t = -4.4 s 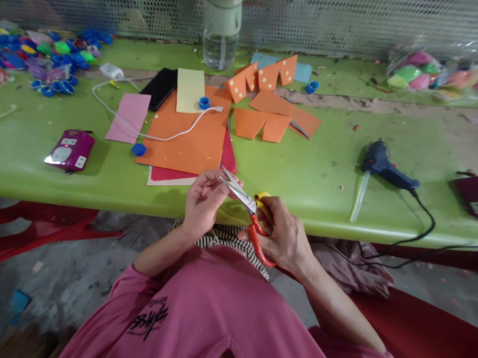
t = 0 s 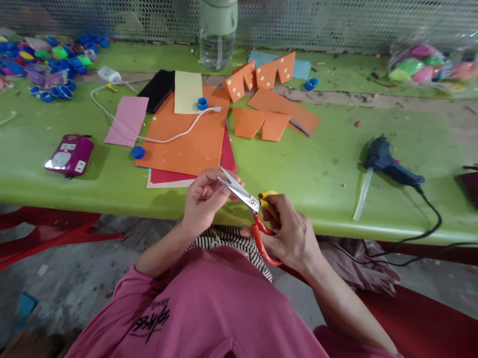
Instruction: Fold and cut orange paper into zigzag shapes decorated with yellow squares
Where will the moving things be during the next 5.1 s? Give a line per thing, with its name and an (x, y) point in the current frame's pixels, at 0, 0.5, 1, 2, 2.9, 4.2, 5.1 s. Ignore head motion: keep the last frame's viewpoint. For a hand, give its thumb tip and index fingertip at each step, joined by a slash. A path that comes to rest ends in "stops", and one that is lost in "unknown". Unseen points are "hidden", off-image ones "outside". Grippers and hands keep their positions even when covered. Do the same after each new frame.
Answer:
red and yellow handled scissors: (257, 209) (267, 207) (327, 164) stops
bunch of small yellow paper pieces: (238, 181) (239, 181) (241, 178) (223, 139) (225, 138) stops
left hand: (232, 187)/(228, 182) (236, 179)/(232, 182) (243, 174)/(236, 175) (221, 138)/(219, 141) (222, 142)/(226, 137) (224, 137)/(223, 139) (227, 136)/(224, 136)
right hand: (245, 221)/(259, 205) (255, 213)/(269, 202) (320, 175)/(333, 165) (224, 142)/(221, 142) (227, 140)/(227, 143) (226, 131)/(231, 141) (231, 139)/(230, 141)

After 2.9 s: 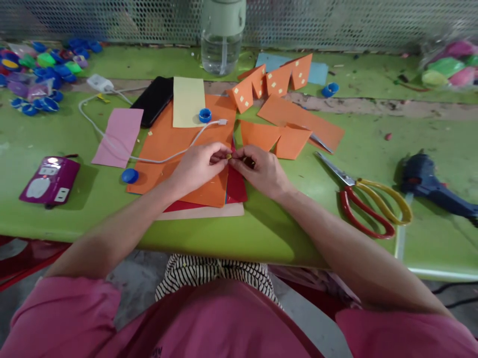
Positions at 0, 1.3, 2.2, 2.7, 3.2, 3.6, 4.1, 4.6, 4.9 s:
left hand: (226, 162)/(231, 156) (228, 156)/(227, 158) (232, 155)/(228, 156) (227, 164)/(228, 155) (224, 161)/(226, 159) (229, 168)/(229, 165) stops
right hand: (232, 160)/(232, 163) (232, 152)/(237, 161) (238, 160)/(236, 162) (233, 160)/(234, 164) (232, 173)/(235, 170) (233, 164)/(234, 167) (230, 161)/(235, 166) (234, 166)/(233, 168) (231, 164)/(232, 167)

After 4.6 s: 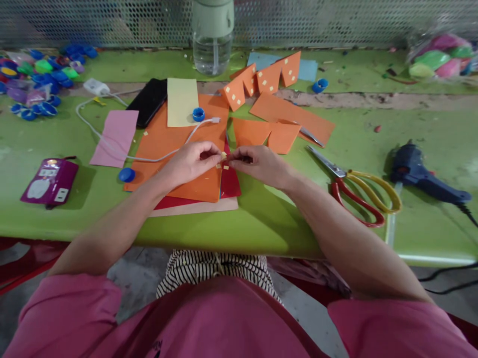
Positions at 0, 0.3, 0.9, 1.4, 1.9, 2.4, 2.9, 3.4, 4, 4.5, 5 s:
dark blue hot glue gun: (420, 172) (420, 172) (420, 172) (420, 172) (420, 172) (420, 172) (420, 172) outside (311, 107) (315, 113) (313, 116)
plain orange zigzag paper: (267, 133) (267, 133) (267, 133) (267, 133) (267, 133) (267, 133) (267, 133) (267, 133) (258, 137) stops
bunch of small yellow paper pieces: (224, 156) (224, 157) (224, 157) (221, 165) stops
left hand: (223, 157)/(221, 160) (224, 162)/(221, 164) (221, 162)/(219, 164) (213, 146)/(214, 147) (81, 125)/(89, 123) (186, 148)/(184, 150) (205, 156)/(205, 158) (240, 130)/(240, 117) (237, 132)/(239, 128) (238, 127)/(241, 121) (236, 133)/(233, 127)
right hand: (227, 162)/(227, 164) (225, 160)/(226, 163) (233, 151)/(235, 156) (232, 154)/(237, 160) (254, 129)/(254, 134) (426, 168)/(411, 167) (441, 197)/(443, 165) outside (286, 119)/(295, 111) (286, 122)/(290, 122) (286, 125)/(290, 126)

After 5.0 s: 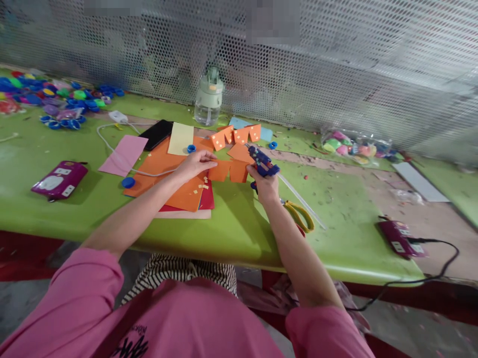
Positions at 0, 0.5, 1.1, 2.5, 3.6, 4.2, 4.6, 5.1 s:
dark blue hot glue gun: (262, 162) (245, 173) (252, 166) (255, 165) (245, 172) (251, 169) (250, 168) (240, 175)
plain orange zigzag paper: (229, 171) (221, 170) (232, 170) (234, 173) (228, 177) (230, 168) (230, 161) (231, 163)
left hand: (216, 165)/(215, 160) (210, 164)/(214, 156) (220, 167)/(223, 160) (224, 170)/(227, 166) (230, 171)/(226, 163) (225, 160)/(221, 146) (220, 165)/(216, 158) (220, 163)/(219, 162)
right hand: (247, 164)/(251, 166) (233, 174)/(235, 181) (237, 169)/(243, 170) (238, 169)/(241, 171) (229, 175)/(235, 175) (234, 172)/(240, 173) (237, 171)/(244, 172) (226, 176)/(234, 180)

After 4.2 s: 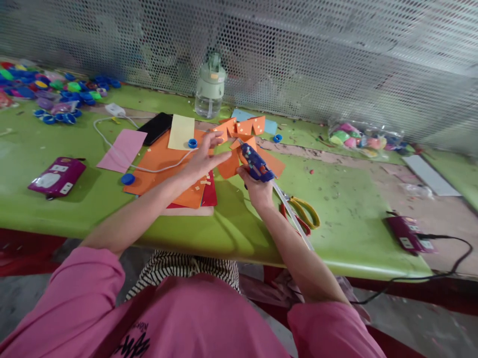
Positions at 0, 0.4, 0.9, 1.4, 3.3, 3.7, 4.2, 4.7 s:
dark blue hot glue gun: (255, 164) (255, 163) (243, 170) (253, 165) (247, 170) stops
plain orange zigzag paper: (233, 163) (233, 156) (235, 158) (235, 173) (237, 160) stops
left hand: (228, 155)/(223, 140) (222, 160)/(219, 153) (223, 157)/(221, 157) (232, 167)/(231, 171) (223, 161)/(223, 156) stops
right hand: (238, 167)/(244, 168) (240, 166)/(247, 167) (229, 172)/(237, 176) (240, 169)/(248, 167) (231, 171)/(241, 177) stops

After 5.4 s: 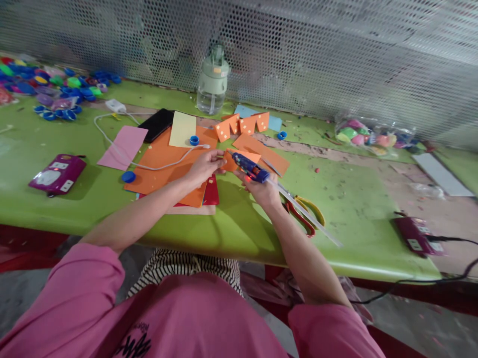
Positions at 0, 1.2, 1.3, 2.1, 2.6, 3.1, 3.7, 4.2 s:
dark blue hot glue gun: (251, 168) (259, 163) (273, 159) (283, 189) stops
plain orange zigzag paper: (240, 158) (240, 153) (237, 150) (210, 128) (212, 130) (220, 146) (222, 163) (223, 164)
left hand: (229, 160)/(228, 156) (225, 157)/(226, 153) (222, 151)/(223, 147) (193, 134)/(193, 129) (196, 135)/(196, 130) (208, 148)/(208, 144) (217, 163)/(221, 156) (218, 165)/(223, 157)
right hand: (233, 169)/(245, 178) (245, 166)/(257, 170) (259, 168)/(270, 165) (203, 179)/(201, 181) (184, 179)/(182, 180) (222, 153)/(227, 153) (220, 153)/(231, 151) (223, 155)/(233, 152)

